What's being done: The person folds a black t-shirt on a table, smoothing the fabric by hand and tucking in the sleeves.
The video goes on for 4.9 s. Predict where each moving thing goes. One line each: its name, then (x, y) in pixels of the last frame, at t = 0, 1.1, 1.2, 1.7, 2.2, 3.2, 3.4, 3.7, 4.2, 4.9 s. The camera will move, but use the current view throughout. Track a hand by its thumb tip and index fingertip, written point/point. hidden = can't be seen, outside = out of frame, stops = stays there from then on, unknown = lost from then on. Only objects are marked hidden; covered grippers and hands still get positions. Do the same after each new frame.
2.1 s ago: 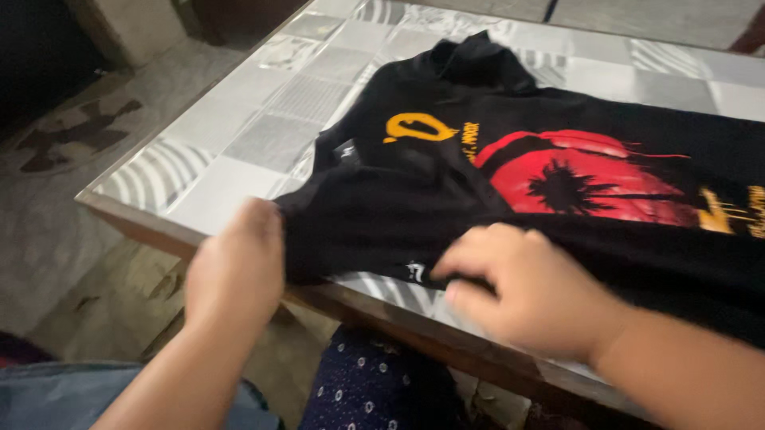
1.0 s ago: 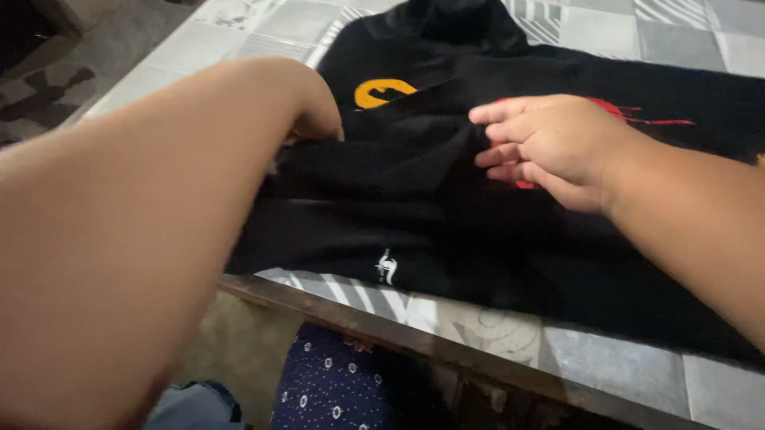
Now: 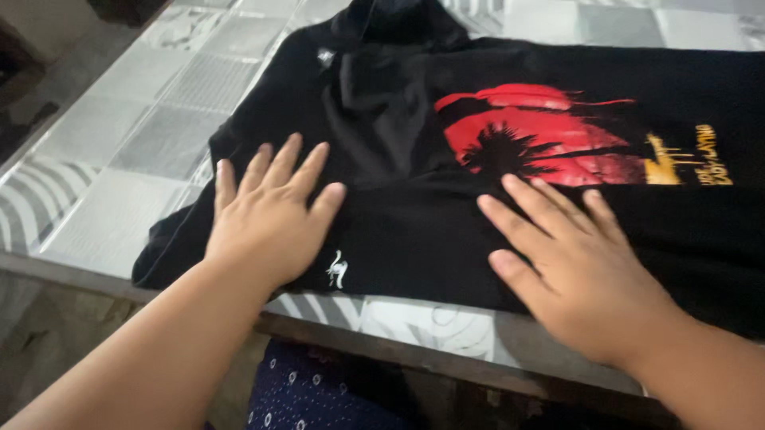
black t-shirt with red and yellow print: (532, 179) (533, 186) (519, 182) (517, 177) (525, 180) (538, 172) (545, 178) (544, 181) (540, 181) (543, 175)
left hand: (340, 190)/(322, 138) (261, 120)/(251, 108) (276, 116)/(272, 99) (319, 103)/(332, 83) (316, 41)/(320, 25) (237, 172)/(253, 102) (222, 175)/(230, 135) (222, 213)/(209, 212) (200, 160)/(195, 164) (262, 143)/(233, 151)
right hand: (500, 262)/(488, 203) (599, 190)/(600, 164) (531, 189)/(521, 154) (430, 138)/(413, 116) (466, 105)/(443, 89) (443, 173)/(412, 160) (426, 210)/(406, 200) (409, 281)/(381, 235) (419, 295)/(389, 251) (421, 300)/(414, 278)

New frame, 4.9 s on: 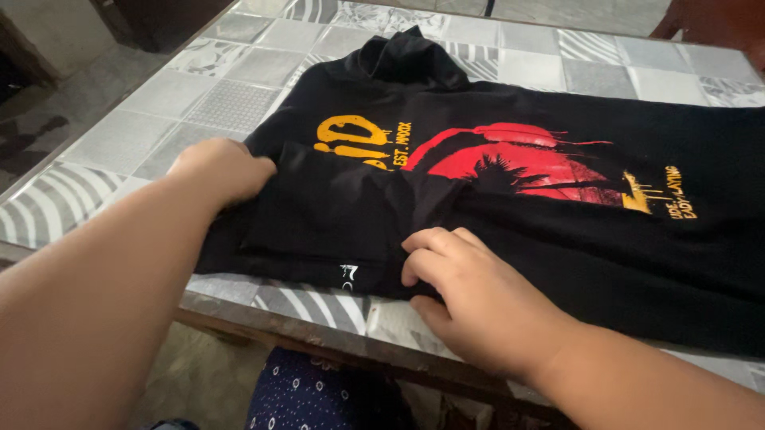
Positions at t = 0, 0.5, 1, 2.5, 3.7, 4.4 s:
black t-shirt with red and yellow print: (528, 197) (526, 198) (526, 195) (510, 198) (545, 208) (583, 219)
left hand: (272, 163)/(243, 170) (267, 146)/(257, 132) (290, 151)/(275, 143) (365, 217)/(361, 168) (307, 189)/(290, 159) (623, 353)/(616, 332)
right hand: (419, 307)/(413, 286) (419, 311)/(412, 285) (427, 301)/(405, 259) (383, 247)/(385, 188) (577, 297)/(611, 228) (708, 290)/(689, 266)

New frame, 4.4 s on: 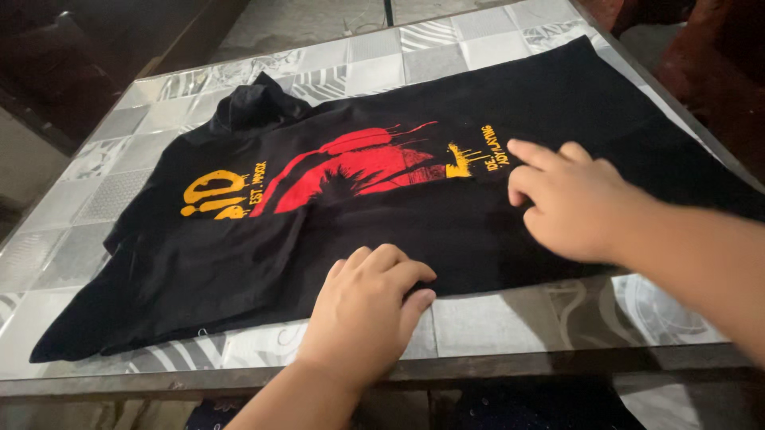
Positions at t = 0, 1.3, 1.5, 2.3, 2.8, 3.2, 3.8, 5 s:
black t-shirt with red and yellow print: (371, 197) (370, 189) (371, 190) (370, 186) (375, 185) (377, 183) (362, 190) (304, 212)
left hand: (434, 300)/(430, 283) (400, 249)/(384, 197) (400, 248)/(384, 196) (399, 246)/(382, 196) (444, 228)/(421, 184) (368, 224)/(347, 183) (413, 289)/(409, 233) (174, 291)/(121, 271)
right hand: (537, 213)/(522, 197) (598, 177)/(620, 139) (632, 160)/(645, 138) (646, 153)/(674, 125) (465, 232)/(452, 180) (570, 189)/(582, 143) (537, 223)/(536, 169) (309, 329)/(284, 280)

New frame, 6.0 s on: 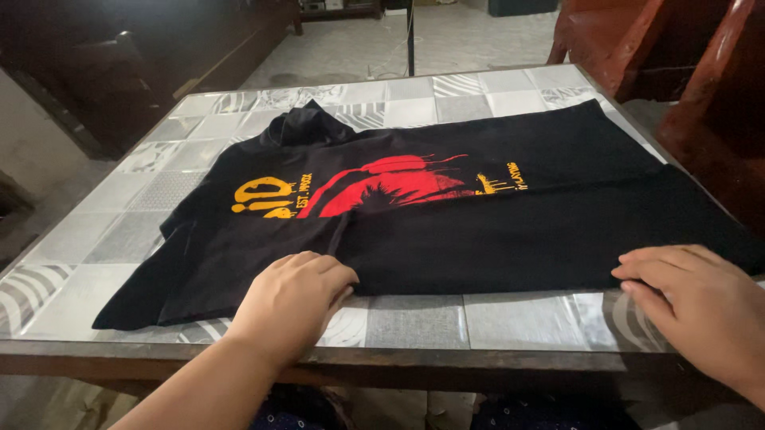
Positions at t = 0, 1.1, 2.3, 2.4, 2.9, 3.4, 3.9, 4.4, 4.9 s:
black t-shirt with red and yellow print: (406, 205) (424, 220) (424, 220) (424, 220) (424, 220) (424, 220) (423, 218) (434, 228) (440, 242)
left hand: (352, 293)/(352, 286) (383, 293)/(386, 250) (456, 168)/(446, 149) (455, 167)/(446, 148) (430, 152)/(419, 131) (406, 137)/(402, 117) (384, 137)/(381, 127) (365, 170)/(376, 160) (351, 195)/(358, 188)
right hand: (626, 285)/(627, 274) (564, 286)/(560, 250) (547, 239)/(539, 202) (548, 227)/(537, 189) (567, 162)/(554, 131) (568, 140)/(565, 105) (635, 135)/(637, 123) (685, 181)/(671, 168) (711, 238)/(703, 217)

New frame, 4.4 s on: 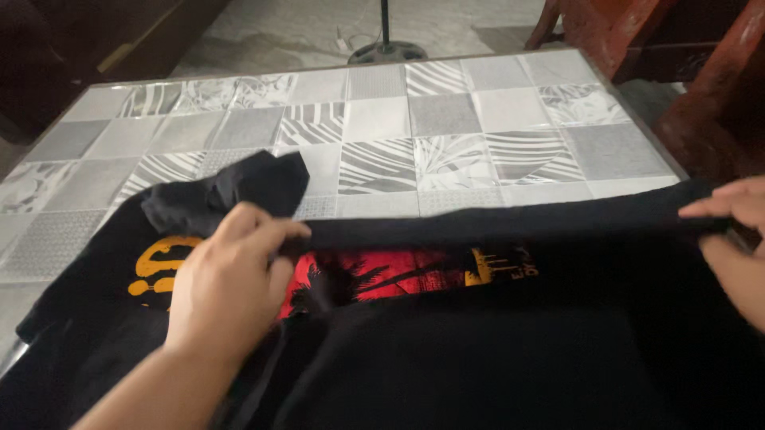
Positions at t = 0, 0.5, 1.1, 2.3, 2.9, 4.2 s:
black t-shirt with red and yellow print: (388, 317) (396, 337) (357, 356) (327, 348) (295, 381) (309, 427)
left hand: (286, 255)/(302, 235) (256, 312)/(268, 297) (137, 319)/(142, 292) (101, 247)/(94, 239) (27, 225)/(42, 216) outside
right hand: (704, 231)/(688, 213) (732, 302)/(723, 274) (584, 338)/(584, 317) (272, 256)/(302, 228) (205, 230)/(224, 241) outside

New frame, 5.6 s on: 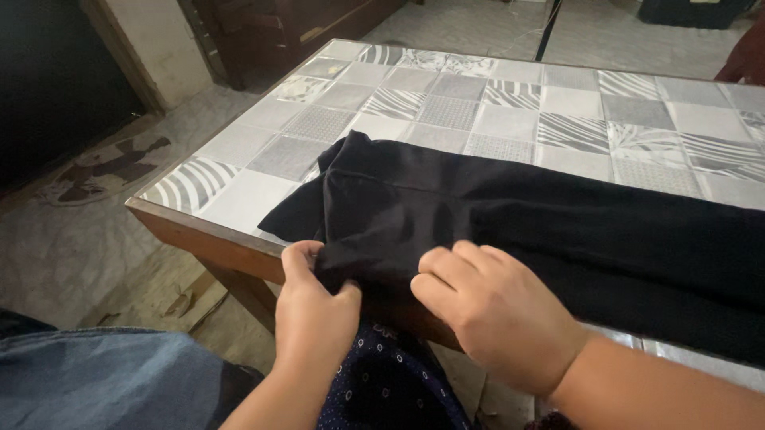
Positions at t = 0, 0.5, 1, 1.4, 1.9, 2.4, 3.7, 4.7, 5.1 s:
black t-shirt with red and yellow print: (544, 245) (549, 249) (550, 249) (552, 243) (552, 234) (540, 236) (564, 247) (570, 261) (578, 257)
left hand: (355, 285)/(314, 249) (298, 318)/(303, 261) (302, 311)/(333, 265) (374, 127)/(369, 125) (380, 152)/(399, 106) (358, 181)/(374, 142) (353, 136)/(337, 135) (401, 133)/(381, 119) (507, 203)/(490, 178)
right hand: (434, 306)/(413, 284) (466, 333)/(466, 315) (492, 310)/(478, 294) (510, 177)/(520, 156) (495, 195)/(485, 170) (493, 223)/(492, 190) (455, 274)/(455, 220) (552, 297)/(536, 263) (635, 286)/(633, 276)

